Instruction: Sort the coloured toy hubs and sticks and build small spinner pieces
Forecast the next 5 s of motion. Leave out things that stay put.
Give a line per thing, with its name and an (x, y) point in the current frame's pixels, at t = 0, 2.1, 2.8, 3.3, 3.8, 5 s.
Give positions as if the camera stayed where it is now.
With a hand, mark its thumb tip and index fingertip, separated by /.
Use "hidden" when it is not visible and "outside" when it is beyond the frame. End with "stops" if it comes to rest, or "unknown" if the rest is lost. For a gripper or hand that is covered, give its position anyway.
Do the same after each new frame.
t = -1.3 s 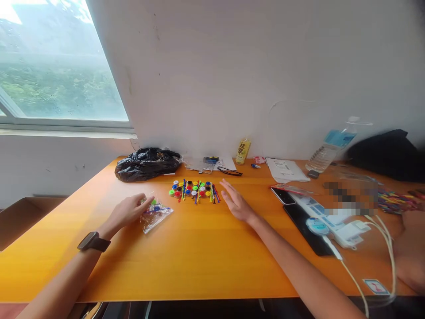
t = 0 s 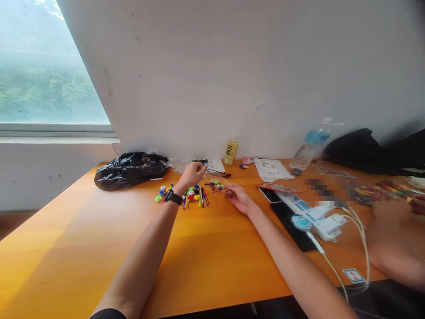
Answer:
small clear plastic bag: (211, 176) (170, 164) (176, 165) stops
yellow toy stick: hidden hidden hidden (208, 162) (203, 159) (214, 180)
yellow toy hub: hidden hidden hidden (216, 165) (205, 165) (206, 183)
left hand: (208, 166)/(201, 175) (176, 166)/(167, 160) (204, 188)/(209, 190) (215, 166)/(216, 162) (211, 168)/(206, 165) (210, 187)/(209, 187)
right hand: (224, 185)/(230, 188) (208, 204)/(206, 203) (219, 191)/(217, 192) (215, 161)/(218, 167) (207, 163)/(207, 166) (223, 195)/(224, 193)

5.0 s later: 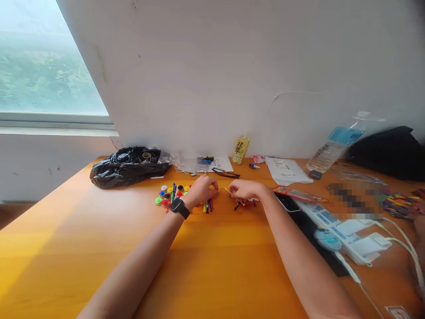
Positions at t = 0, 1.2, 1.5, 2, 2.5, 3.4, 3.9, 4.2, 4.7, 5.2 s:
green toy stick: hidden (229, 174) (225, 167) (222, 182) (226, 176) (230, 189) stops
green toy hub: hidden (231, 176) (223, 171) hidden hidden (215, 194) stops
white toy stick: hidden (250, 197) (250, 197) hidden hidden (253, 198) (247, 177) (229, 168) (228, 179) (228, 193)
white toy hub: hidden (251, 199) (251, 199) (251, 199) (251, 199) (252, 199) (238, 183) (227, 171) (222, 188) (218, 202)
left hand: (217, 191)/(217, 191) (217, 181)/(219, 179) (226, 176)/(225, 168) (218, 188)/(221, 187) (225, 197)/(220, 194) (218, 200)/(219, 194) (218, 184)/(220, 176) (231, 176)/(232, 167) (223, 195)/(221, 193) (217, 208)/(219, 208)
right hand: (232, 201)/(234, 198) (234, 179)/(235, 178) (224, 173)/(225, 172) (220, 185)/(220, 182) (225, 182)/(226, 180) (255, 202)/(252, 198) (248, 185)/(252, 184) (227, 173)/(228, 173) (225, 182)/(225, 183) (242, 195)/(242, 194)

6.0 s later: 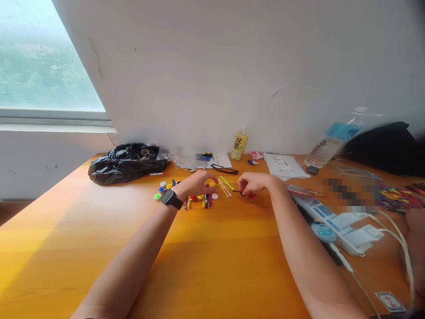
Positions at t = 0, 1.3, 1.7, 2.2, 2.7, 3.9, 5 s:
black toy stick: (238, 191) (223, 175) (225, 178) (231, 187) hidden (231, 190) (231, 191)
black toy hub: (242, 193) (221, 175) (222, 175) (220, 180) (218, 186) stops
red toy stick: (254, 201) (254, 201) (254, 201) (254, 201) (222, 209) (221, 165) (228, 183)
red toy hub: (251, 196) (251, 196) (251, 196) (251, 196) (228, 210) (220, 170) hidden
left hand: (217, 190)/(218, 185) (225, 177)/(222, 175) (224, 178)/(222, 176) (221, 190)/(222, 191) (219, 187)/(221, 182) (224, 172)/(225, 170) (225, 196)/(229, 191)
right hand: (244, 198)/(243, 193) (223, 178)/(223, 177) (223, 178)/(223, 175) (233, 185)/(233, 183) (234, 216)/(230, 207) (218, 169)/(221, 169) (227, 188)/(225, 182)

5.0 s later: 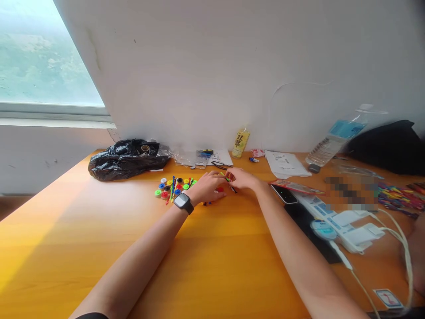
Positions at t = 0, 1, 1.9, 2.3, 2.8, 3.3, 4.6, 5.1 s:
red toy stick: (229, 180) (231, 190) (231, 190) (231, 190) hidden hidden hidden hidden
blue toy stick: hidden (242, 179) (220, 155) (224, 164) (227, 181) hidden hidden hidden
blue toy hub: hidden (244, 178) (217, 156) (221, 163) hidden hidden hidden hidden
left hand: (226, 193)/(230, 188) (221, 190)/(224, 181) (222, 159)/(220, 154) (226, 167)/(226, 163) (227, 204)/(227, 200) (226, 202)/(224, 191) (179, 190)/(181, 176) (189, 189)/(190, 177)
right hand: (228, 185)/(226, 179) (244, 179)/(246, 175) (219, 154)/(220, 157) (222, 163)/(222, 161) (228, 186)/(228, 182) (223, 190)/(226, 180) (204, 193)/(202, 180) (211, 194)/(208, 181)

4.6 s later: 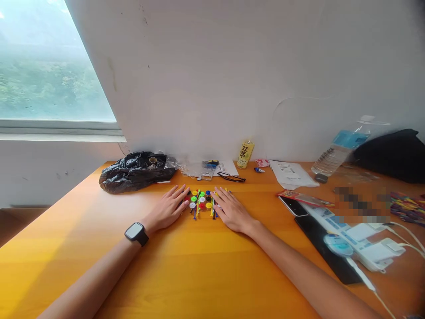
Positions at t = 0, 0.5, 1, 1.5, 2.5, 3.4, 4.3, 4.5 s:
left hand: (188, 203)/(189, 189) (198, 203)/(198, 189) (192, 199)/(192, 187) (181, 192)/(182, 183) (184, 197)/(186, 187) (184, 197)/(188, 193) (183, 197)/(178, 198) (177, 193)/(175, 190)
right hand: (213, 206)/(210, 192) (220, 207)/(216, 193) (229, 207)/(226, 192) (236, 200)/(233, 186) stops

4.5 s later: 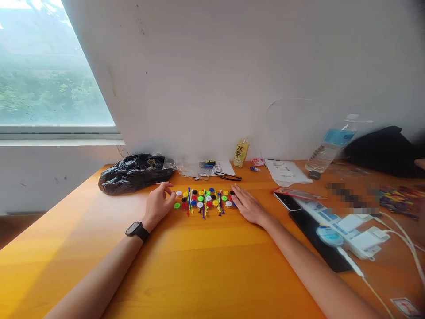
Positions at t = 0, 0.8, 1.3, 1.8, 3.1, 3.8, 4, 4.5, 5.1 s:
blue toy stick: hidden hidden hidden hidden hidden hidden hidden (188, 200) (188, 191)
left hand: (175, 191)/(173, 188) (172, 193)/(170, 196) (214, 228)/(216, 233) (190, 199)/(189, 200) (188, 198)/(190, 196) (188, 200)/(189, 201) (186, 200)/(188, 203) (188, 198)/(191, 199) (188, 190)/(188, 190)

